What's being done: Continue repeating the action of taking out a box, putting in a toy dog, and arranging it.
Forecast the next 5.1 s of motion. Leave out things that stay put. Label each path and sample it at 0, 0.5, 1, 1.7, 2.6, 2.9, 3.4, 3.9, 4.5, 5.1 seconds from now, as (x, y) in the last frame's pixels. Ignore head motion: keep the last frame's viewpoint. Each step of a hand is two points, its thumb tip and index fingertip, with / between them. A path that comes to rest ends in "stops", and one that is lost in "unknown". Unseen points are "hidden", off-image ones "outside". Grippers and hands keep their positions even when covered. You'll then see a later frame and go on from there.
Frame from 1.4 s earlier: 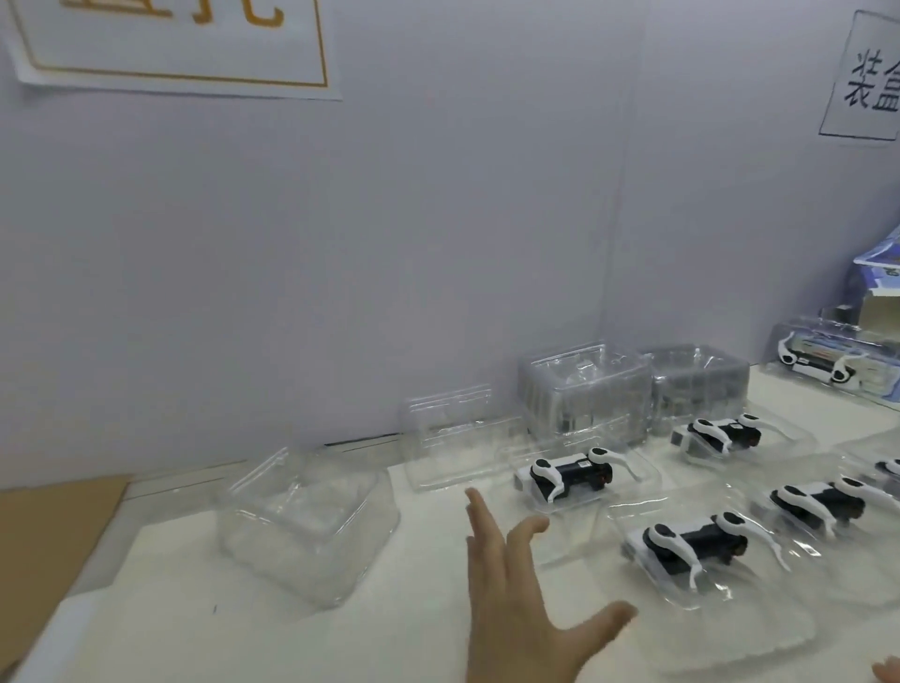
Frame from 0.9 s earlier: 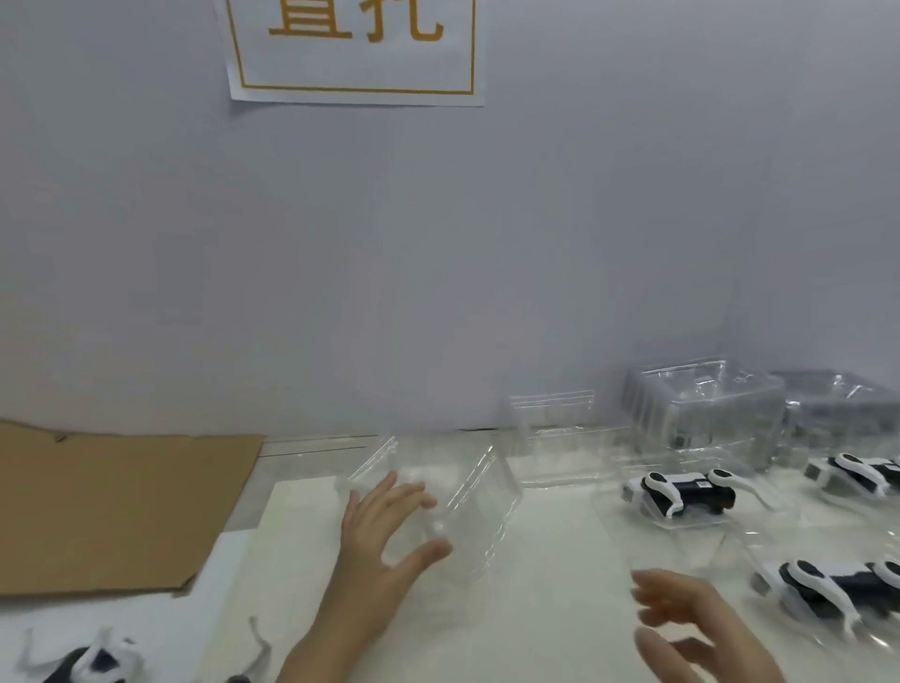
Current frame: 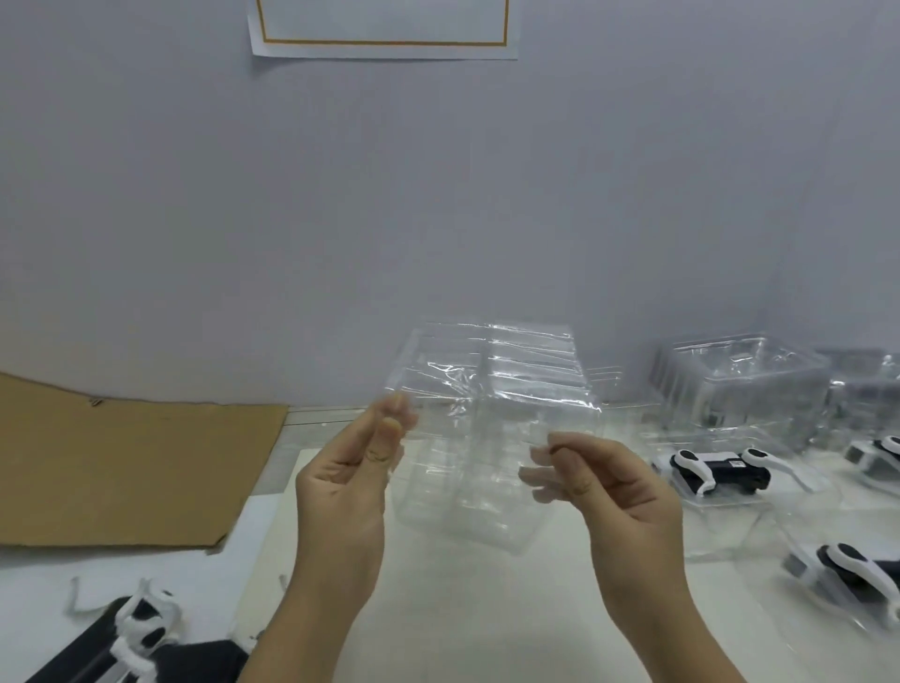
clear plastic blister tray: (489, 430) (469, 452) (442, 635) (459, 659) stops
clear plastic blister tray: (495, 439) (509, 452) (446, 473) stops
black and white toy robot dog: (197, 665) (197, 665) (197, 665) (216, 628) (393, 437) (446, 450) (434, 443) (444, 451) (438, 480) (457, 492)
left hand: (400, 433)/(402, 397) (416, 503)/(423, 457) (426, 650)/(500, 616) (249, 647)/(204, 635) (379, 428)/(383, 395) (412, 461)/(460, 418) (466, 470)/(431, 402) (426, 472)/(424, 420) (396, 449)/(409, 460) (449, 515)/(439, 421)
right hand: (564, 456)/(551, 436) (573, 453)/(564, 463) (563, 506)/(544, 498) (559, 593)/(526, 539) (478, 428)/(430, 439) (442, 500)/(455, 414) (446, 481)/(439, 430) (472, 473)/(471, 392) (451, 508)/(446, 434) (460, 526)/(438, 462)

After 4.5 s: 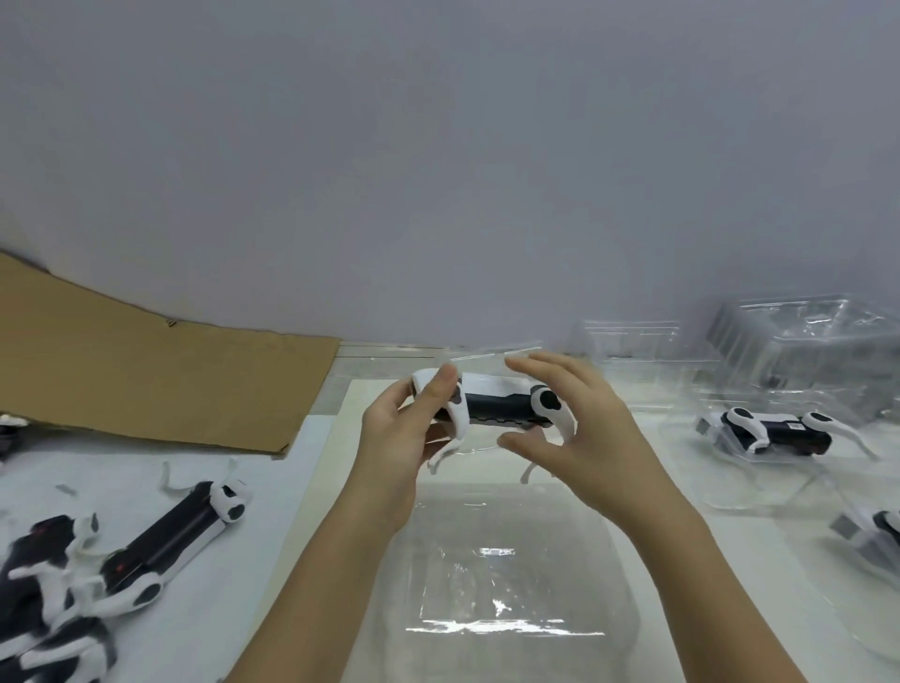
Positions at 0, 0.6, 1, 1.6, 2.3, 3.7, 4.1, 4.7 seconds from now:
clear plastic blister tray: (502, 580) (502, 580) (502, 580) (510, 601) (511, 446) (584, 476) (521, 399) (511, 386)
black and white toy robot dog: (492, 404) (514, 414) (523, 482) (503, 568) (513, 443) (527, 448) (525, 397) (509, 397)
left hand: (455, 370)/(462, 388) (504, 433)/(500, 344) (444, 665)/(435, 437) (456, 682)/(426, 473) (491, 464)/(408, 361) (548, 474)/(529, 405) (440, 424)/(459, 368) (467, 433)/(400, 325)
right hand: (500, 434)/(500, 364) (513, 445)/(492, 388) (540, 497)/(532, 428) (506, 555)/(467, 516) (573, 437)/(599, 360) unknown

